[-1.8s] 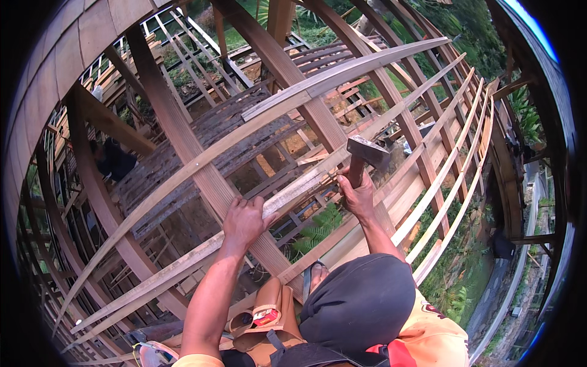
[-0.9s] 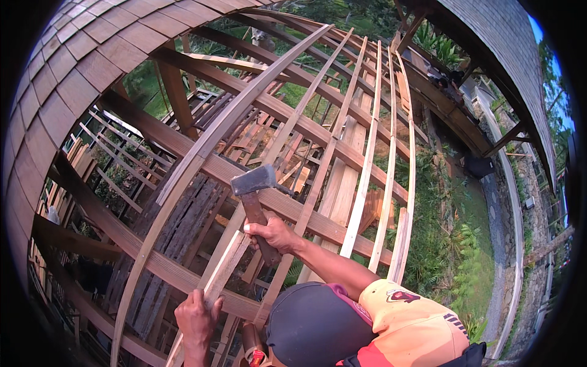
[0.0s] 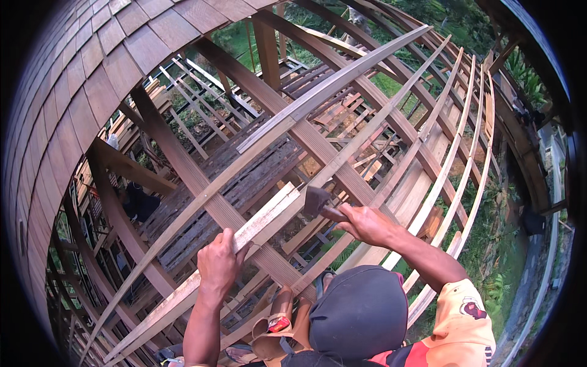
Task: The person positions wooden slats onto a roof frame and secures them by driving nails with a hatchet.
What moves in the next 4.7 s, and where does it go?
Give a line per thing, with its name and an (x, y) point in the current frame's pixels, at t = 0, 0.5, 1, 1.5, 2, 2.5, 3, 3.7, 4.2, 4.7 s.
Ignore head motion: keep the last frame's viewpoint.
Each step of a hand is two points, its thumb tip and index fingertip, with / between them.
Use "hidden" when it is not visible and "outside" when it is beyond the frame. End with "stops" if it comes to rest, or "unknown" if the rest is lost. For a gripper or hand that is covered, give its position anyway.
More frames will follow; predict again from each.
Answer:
hatchet with wooden handle: (327, 209) (359, 178) (347, 218) (303, 205) (333, 186) (312, 205) (322, 197) (342, 194) (331, 202) (339, 221)
long pale wooden slat: (186, 290) (189, 296) (172, 311) (163, 306) (159, 314) (201, 297) (160, 323) (165, 329) (170, 304) (188, 292)
left hand: (252, 249)/(232, 246) (256, 255)/(236, 249) (255, 255)/(252, 254) (245, 232)/(236, 247) (242, 257)/(233, 268) (232, 263)/(233, 290) (258, 294)/(248, 290) (266, 293)/(257, 271) (251, 235)/(251, 253) (269, 244)/(249, 240)
right hand: (341, 227)/(347, 214) (352, 198)/(365, 188) (339, 235)/(345, 219) (313, 210)/(311, 196) (323, 204)/(326, 191) (301, 227)/(300, 209) (316, 223)/(312, 205) (336, 222)/(333, 195) (320, 218)/(324, 211) (340, 238)/(341, 222)

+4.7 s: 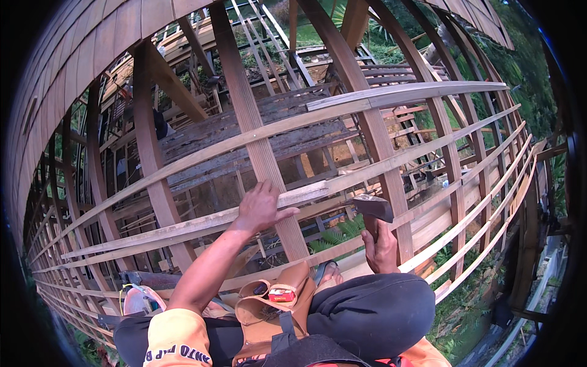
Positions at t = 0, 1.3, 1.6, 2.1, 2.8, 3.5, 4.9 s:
hatchet with wooden handle: (371, 217) (352, 207) (380, 217) (480, 168) (475, 189) (364, 217) (385, 204)
long pale wooden slat: (188, 227) (191, 229) (187, 230) (187, 229) (212, 225) (193, 238) (190, 231)
left hand: (294, 210)/(274, 198) (319, 214)/(310, 177) (314, 213)/(306, 179) (314, 216)/(305, 179) (311, 218)/(305, 180) (303, 228)/(303, 189) (297, 213)/(279, 194)
right hand: (365, 233)/(372, 219) (358, 224)/(358, 208) (359, 221)/(365, 197) (462, 198)/(459, 171) (486, 205)/(467, 186) (356, 252)/(362, 244) (378, 235)/(370, 233)

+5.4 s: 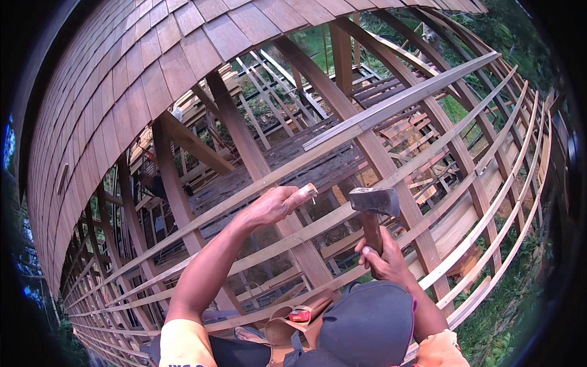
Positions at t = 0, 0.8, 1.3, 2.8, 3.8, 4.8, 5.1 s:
hatchet with wooden handle: (371, 220) (313, 262) (368, 214) (390, 218) (344, 254) (348, 240) (347, 251)
long pale wooden slat: (188, 262) (191, 270) (201, 276) (189, 284) (191, 281) (193, 281) (195, 287)
left hand: (309, 190)/(298, 206) (309, 191)/(325, 196) (323, 204)/(330, 209) (310, 251)/(315, 248) (326, 211)/(324, 213) (355, 214)/(354, 209) (361, 214)/(362, 206)
right hand: (364, 247)/(365, 235) (325, 264)/(338, 245) (364, 234)/(376, 228) (370, 240)/(368, 234) (352, 275)/(356, 256) (343, 252)/(348, 232) (345, 254)/(350, 235)

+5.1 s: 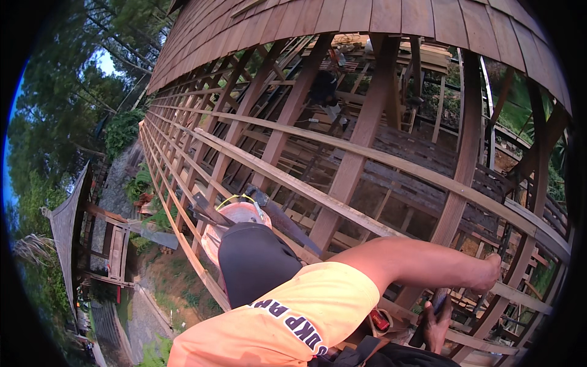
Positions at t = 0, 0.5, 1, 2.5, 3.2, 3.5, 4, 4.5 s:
hatchet with wooden handle: (439, 301) (434, 291) (462, 292) (470, 330) (460, 340) (457, 334) (470, 327) (475, 315)
long pale wooden slat: (307, 193) (348, 201) (357, 210) (319, 204) (331, 206) (331, 205) (324, 197) (319, 192)
left hand: (473, 289)/(478, 282) (477, 279)/(475, 274) (482, 272)/(475, 263) (472, 285)/(471, 283) (474, 298)/(478, 286) (475, 299)/(481, 282) (471, 301)/(483, 281) (444, 272)/(456, 248)
right hand: (437, 303)/(452, 292) (430, 297)/(439, 295) (441, 303)/(445, 302) (451, 345)/(456, 339) (453, 339)/(460, 337) (456, 332)/(465, 329) (458, 324)/(468, 327) (463, 314)/(474, 314)

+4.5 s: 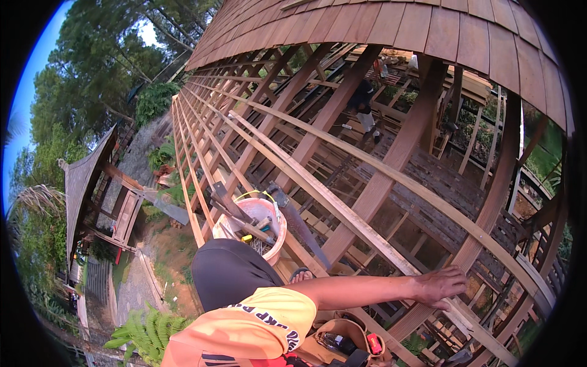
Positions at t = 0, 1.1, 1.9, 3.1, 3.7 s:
hatchet with wooden handle: (459, 358) outside outside outside outside
long pale wooden slat: (339, 207) (354, 217) (345, 211) (359, 221) (387, 238)
left hand: (442, 312)/(459, 290) (404, 255)/(395, 241) (405, 249)/(398, 239) (398, 270)/(397, 248) (423, 279)/(428, 260)
right hand: (448, 354)/(458, 356) outside (439, 366)/outside outside outside

